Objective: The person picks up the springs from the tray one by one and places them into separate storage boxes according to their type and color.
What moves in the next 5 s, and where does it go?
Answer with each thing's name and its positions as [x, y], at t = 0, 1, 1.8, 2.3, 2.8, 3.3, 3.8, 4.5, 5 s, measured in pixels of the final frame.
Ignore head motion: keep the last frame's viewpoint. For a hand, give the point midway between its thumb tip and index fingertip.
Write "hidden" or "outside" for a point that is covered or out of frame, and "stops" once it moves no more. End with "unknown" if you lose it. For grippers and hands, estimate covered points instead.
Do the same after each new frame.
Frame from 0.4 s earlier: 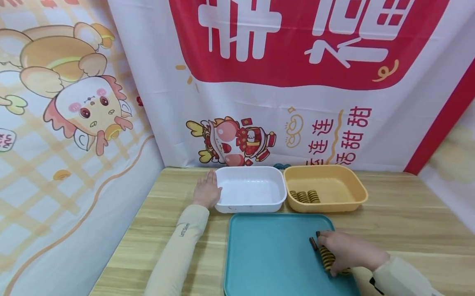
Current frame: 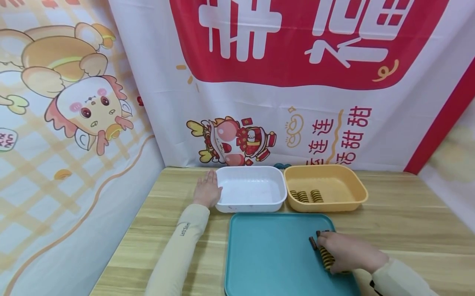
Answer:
yellow coil spring: [327, 258] [325, 258] [323, 254] [315, 247] [311, 241] [319, 226] [329, 209] [338, 187] [340, 172]
right hand: [320, 259] [319, 254] [316, 253] [307, 248] [302, 241] [311, 222] [322, 206] [333, 184] [334, 170]

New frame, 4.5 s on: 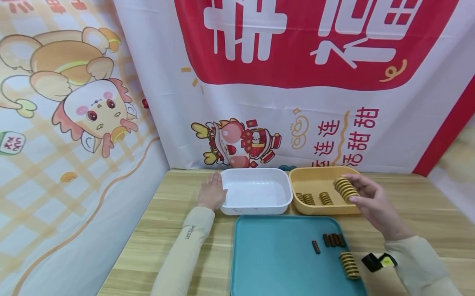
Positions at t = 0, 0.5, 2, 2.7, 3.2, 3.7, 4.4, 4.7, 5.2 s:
yellow coil spring: [346, 190] [348, 174] [339, 198] stops
right hand: [341, 187] [341, 172] [331, 202] [340, 265] stops

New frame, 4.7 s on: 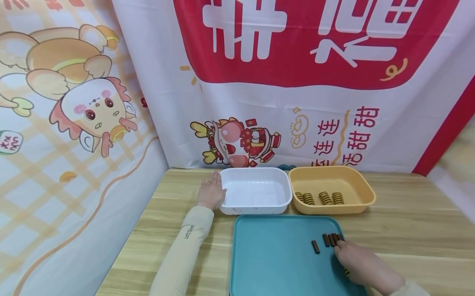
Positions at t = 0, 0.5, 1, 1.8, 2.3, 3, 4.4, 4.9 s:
yellow coil spring: [347, 270] [347, 270] [346, 266] [339, 247] [339, 238] [350, 229] [355, 190] [351, 193]
right hand: [337, 262] [339, 264] [339, 265] [327, 248] [328, 240] [341, 227] [347, 187] [340, 195]

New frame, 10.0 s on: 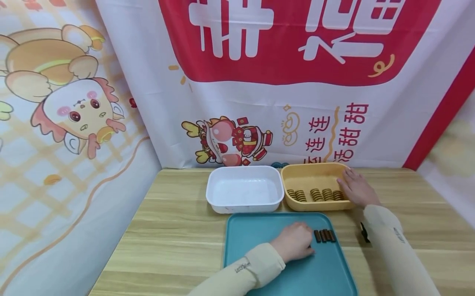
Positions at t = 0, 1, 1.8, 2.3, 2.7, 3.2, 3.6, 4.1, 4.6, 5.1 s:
small brown spring: hidden hidden [306, 220] [285, 203] [275, 193] [253, 185] [247, 193] [244, 200] stops
left hand: [306, 248] [302, 245] [305, 222] [288, 206] [278, 195] [254, 187] [247, 196] [241, 200] [250, 193] [310, 216]

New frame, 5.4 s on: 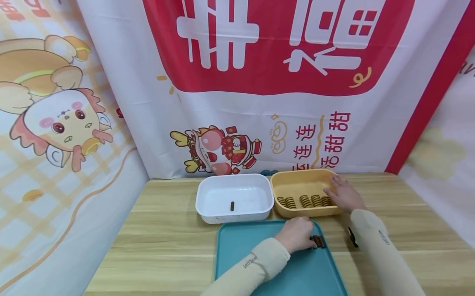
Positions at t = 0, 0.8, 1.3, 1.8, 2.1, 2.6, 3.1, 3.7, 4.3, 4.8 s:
small brown spring: [312, 242] [312, 242] [312, 242] [312, 234] [309, 228] [301, 222] [292, 218] [282, 204] [276, 199] [265, 196]
left hand: [307, 240] [306, 244] [303, 242] [311, 239] [313, 235] [300, 227] [291, 222] [282, 205] [275, 199] [266, 196]

